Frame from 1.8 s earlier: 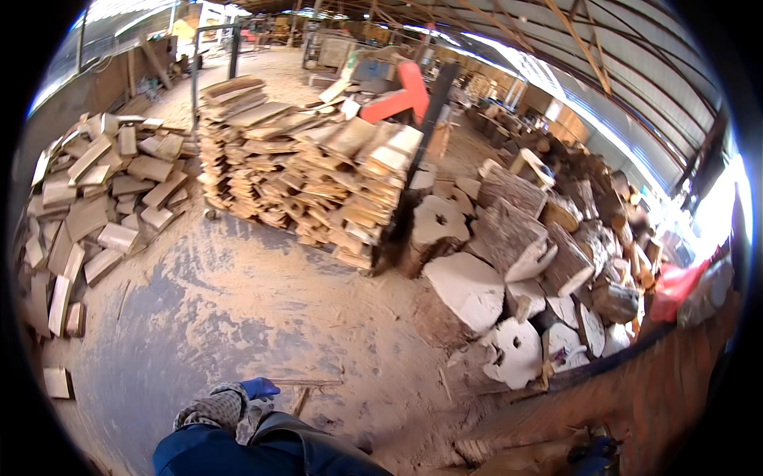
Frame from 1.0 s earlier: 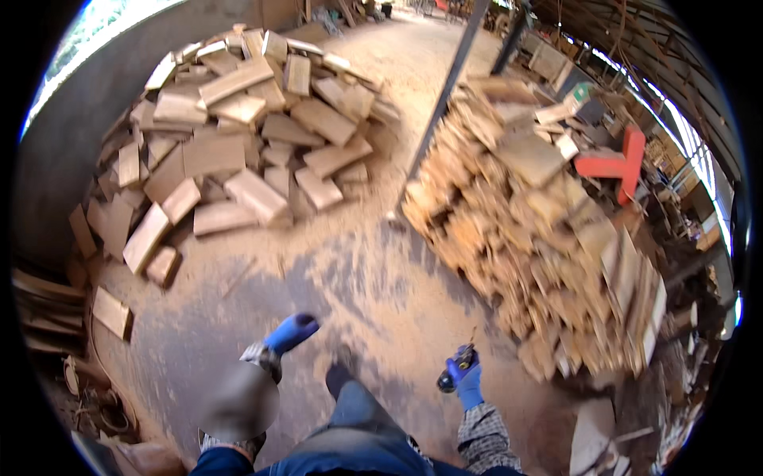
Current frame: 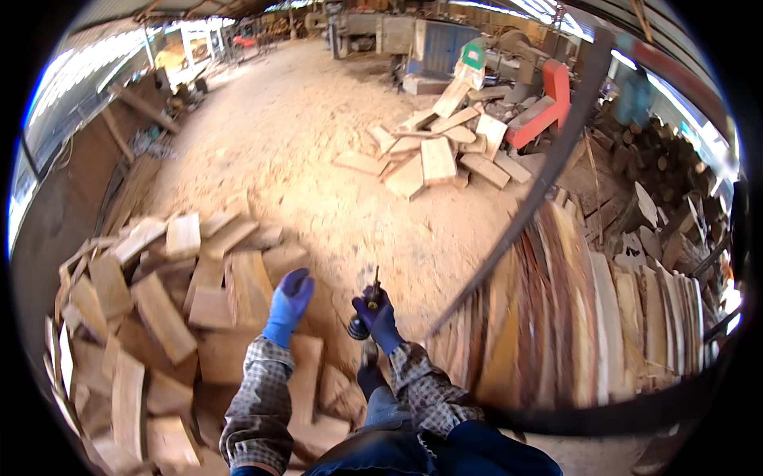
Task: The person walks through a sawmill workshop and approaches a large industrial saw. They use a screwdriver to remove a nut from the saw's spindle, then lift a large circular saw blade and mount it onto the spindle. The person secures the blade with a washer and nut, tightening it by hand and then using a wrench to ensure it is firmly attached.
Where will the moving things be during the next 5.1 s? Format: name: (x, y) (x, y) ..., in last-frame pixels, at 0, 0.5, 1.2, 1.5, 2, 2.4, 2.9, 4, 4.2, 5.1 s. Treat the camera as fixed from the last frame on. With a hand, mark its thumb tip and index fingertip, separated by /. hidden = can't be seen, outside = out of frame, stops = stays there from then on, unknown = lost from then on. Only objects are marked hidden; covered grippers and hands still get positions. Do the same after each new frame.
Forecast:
black oil can with brass spout: (367, 307) (411, 200) (401, 143) (383, 94) (385, 67) (406, 61) (432, 64) (479, 69) (482, 68) (497, 71)
worn wooden-handled chopping tool: hidden hidden hidden hidden hidden hidden (511, 77) (511, 77) (512, 81) (531, 86)
left hand: (311, 291)/(308, 283) (293, 288)/(292, 293) (327, 111)/(328, 111) (313, 131)/(312, 134) (336, 76)/(335, 78) (367, 71)/(367, 73) (406, 67)/(405, 67) (506, 82)/(511, 81) (512, 86)/(516, 86) (529, 87)/(535, 86)
right hand: (355, 301)/(367, 291) (404, 194)/(415, 192) (395, 138)/(402, 139) (380, 92)/(386, 93) (384, 64)/(389, 66) (409, 59)/(411, 61) (437, 62)/(439, 66) (482, 69)/(484, 71) (484, 68)/(486, 71) (499, 71)/(500, 76)

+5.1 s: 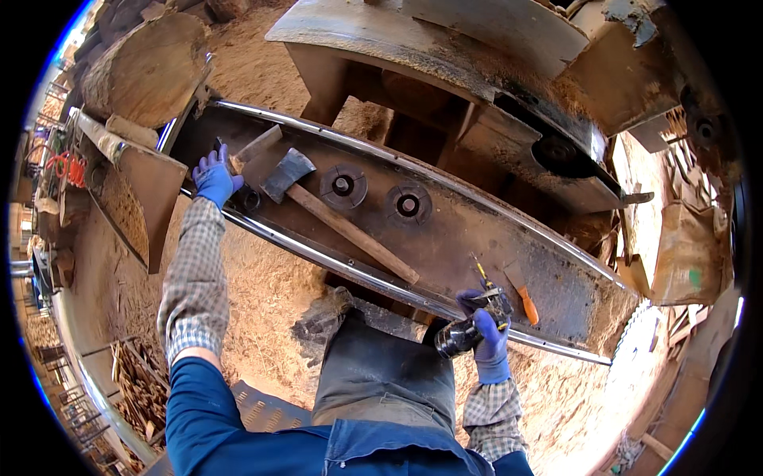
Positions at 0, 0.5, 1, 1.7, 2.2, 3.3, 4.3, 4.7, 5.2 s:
black oil can with brass spout: (472, 325) (461, 295) (478, 295) (446, 292) (363, 242) (356, 240) (354, 239) (396, 256) (396, 265)
round flanged metal spacer: (343, 186) (343, 186) (343, 186) (338, 179) (332, 172) (333, 176) (333, 177) (340, 177) (359, 204)
round flanged metal spacer: (408, 205) (404, 202) (407, 200) (428, 226) stops
left hand: (239, 175)/(224, 144) (401, 229)/(399, 177) (408, 225)/(392, 175) (347, 200)/(336, 157) (344, 172)/(340, 168) (343, 178)/(340, 170) (344, 179)/(338, 167) (353, 198)/(337, 163) (354, 230)/(342, 174)
right hand: (480, 313)/(480, 287) (463, 284)/(467, 254) (473, 292)/(480, 256) (439, 287)/(444, 249) (352, 231)/(361, 202) (338, 234)/(352, 204) (342, 235)/(353, 206) (381, 251)/(397, 220) (379, 268)/(393, 233)

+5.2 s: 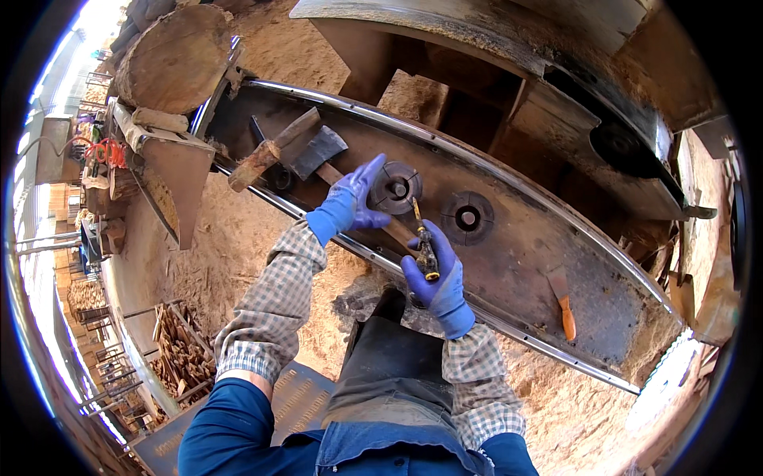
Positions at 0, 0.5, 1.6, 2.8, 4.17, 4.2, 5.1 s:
black oil can with brass spout: (426, 259) (401, 252) (397, 244) (400, 244) (382, 244) (381, 244) (435, 271)
round flanged metal spacer: (395, 187) (402, 184) (409, 182) (404, 183) (386, 181) (386, 180) (368, 167)
left hand: (390, 215)/(378, 154) (412, 209)/(380, 161) (395, 188)/(387, 159) (412, 203)/(383, 165) (379, 207)/(370, 153) (379, 208)/(369, 153) (386, 192)/(355, 139)
right hand: (407, 261)/(426, 223) (398, 257)/(413, 213) (390, 252)/(405, 207) (389, 246)/(412, 209) (395, 248)/(389, 212) (395, 246)/(389, 212) (424, 280)/(442, 233)

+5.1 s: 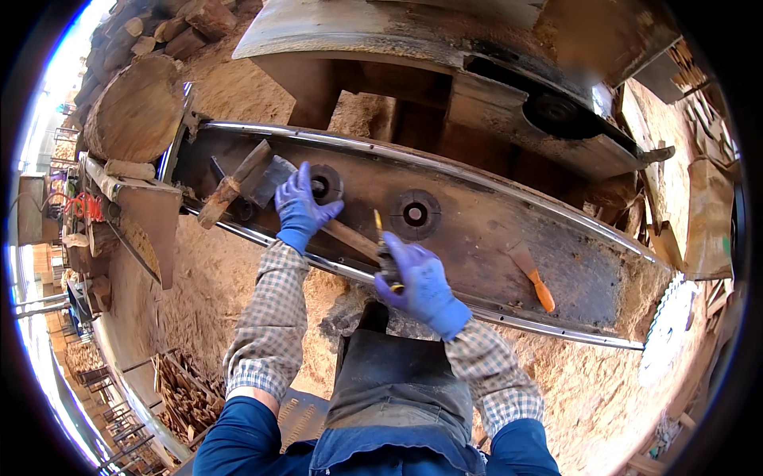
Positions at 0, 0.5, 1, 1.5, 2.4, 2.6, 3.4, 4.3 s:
black oil can with brass spout: (391, 268) (469, 289) (421, 267) (417, 254) (418, 262) (418, 263) (413, 255) (425, 264)
round flanged metal spacer: (415, 214) (418, 209) (423, 202) (414, 198) stops
left hand: (341, 206)/(305, 163) (418, 238)/(412, 182) (422, 210)/(415, 196) (415, 201)/(407, 184) (415, 202)/(407, 183) (415, 202)/(407, 183) (416, 202)/(410, 184) (421, 206)/(414, 187)
right hand: (384, 279)/(390, 232) (454, 294)/(468, 258) (404, 276)/(424, 242) (400, 260)/(424, 226) (403, 267)/(425, 235) (401, 268)/(425, 234) (400, 262)/(424, 229) (411, 268)/(432, 235)

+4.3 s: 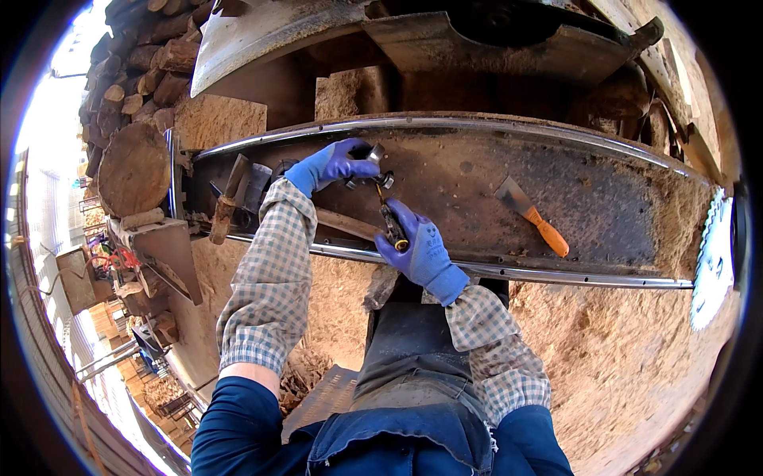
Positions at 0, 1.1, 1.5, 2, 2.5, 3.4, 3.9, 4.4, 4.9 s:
black oil can with brass spout: (395, 230) (384, 230) (387, 232) (391, 233) (420, 242) (375, 222) (247, 229) (254, 220) (253, 216)
round flanged metal spacer: (371, 165) (375, 178) (375, 178) (378, 178) (387, 178) (323, 176) stops
left hand: (379, 171)/(377, 153) (380, 201)/(357, 159) (382, 202)/(358, 159) (385, 198)/(359, 156) (404, 208)/(369, 154) (382, 268)/(351, 229) (314, 280)/(291, 268) stops
right hand: (381, 237)/(394, 198) (378, 241)/(376, 196) (380, 241)/(381, 193) (383, 242)/(384, 196) (407, 247)/(410, 198) (359, 234)/(360, 181) (246, 240)/(229, 206) (257, 230)/(236, 207) (265, 236)/(247, 197)

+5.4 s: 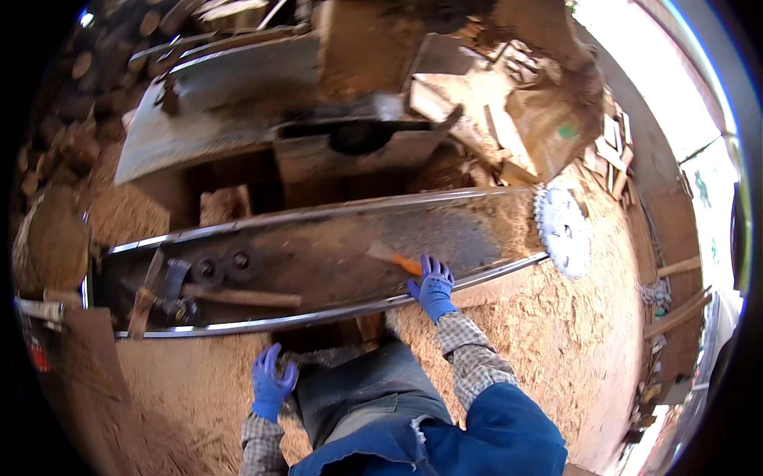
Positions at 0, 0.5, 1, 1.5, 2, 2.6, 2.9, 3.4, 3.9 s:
orange-handled scraper: (399, 261) (317, 257) stops
left hand: (290, 365)/(276, 347) (378, 345)/(367, 329) (425, 327)/(415, 311) (464, 291)/(462, 281) (555, 262)/(556, 255) (553, 275)/(558, 260) (560, 260)/(563, 246) (567, 240)/(564, 232) (577, 234)/(562, 232)
right hand: (403, 280)/(410, 259) (337, 274)/(335, 265) (491, 315)/(488, 315) (514, 320)/(510, 322) (560, 303)/(556, 302) (565, 284)/(559, 282) (562, 286)/(558, 285) (581, 273)/(575, 270) (584, 266)/(580, 268)

